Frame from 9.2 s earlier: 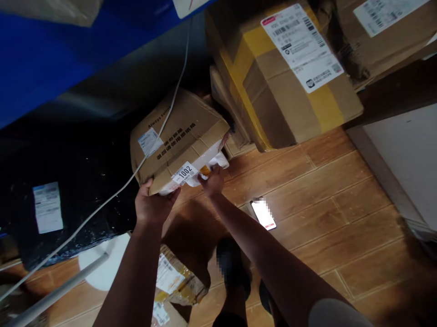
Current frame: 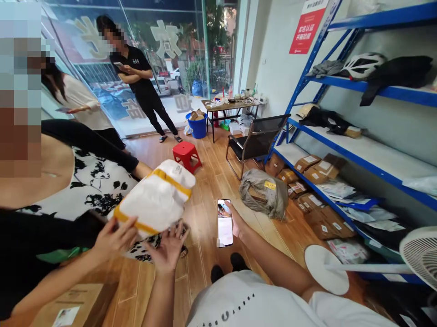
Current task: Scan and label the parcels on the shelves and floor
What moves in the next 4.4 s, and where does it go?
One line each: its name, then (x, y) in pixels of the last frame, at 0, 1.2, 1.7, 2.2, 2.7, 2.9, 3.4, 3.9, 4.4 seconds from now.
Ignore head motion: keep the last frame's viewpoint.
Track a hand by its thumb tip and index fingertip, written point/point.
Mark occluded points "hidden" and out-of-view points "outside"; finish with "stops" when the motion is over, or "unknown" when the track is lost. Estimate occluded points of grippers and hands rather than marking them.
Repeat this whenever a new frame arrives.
smartphone with lit screen: (225, 223) (222, 215) (223, 215) (223, 212) (221, 208) (222, 206) (225, 198) (227, 194) (211, 198)
right hand: (225, 203)/(220, 211) (230, 221)/(221, 210) (232, 224)/(223, 210) (227, 197)/(221, 205) (232, 196)/(224, 199) (230, 194)/(224, 197) (234, 188)/(228, 184) (248, 203)/(237, 195) (228, 198)/(217, 193)

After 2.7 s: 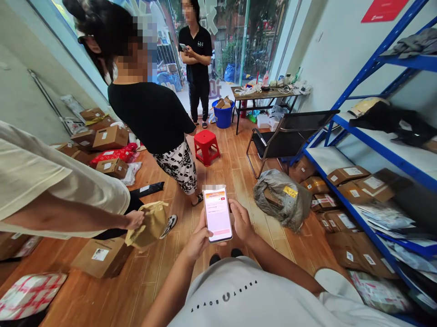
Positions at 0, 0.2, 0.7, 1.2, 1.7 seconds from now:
smartphone with lit screen: (218, 214) (219, 212) (225, 203) (229, 199) (211, 200)
left hand: (213, 235)/(209, 204) (214, 231)/(211, 202) (222, 218)/(215, 195) (225, 208)/(217, 192) (204, 209)/(198, 194)
right hand: (232, 204)/(223, 205) (230, 202)/(224, 203) (237, 195)/(232, 189) (251, 215)/(240, 203) (229, 205)/(218, 196)

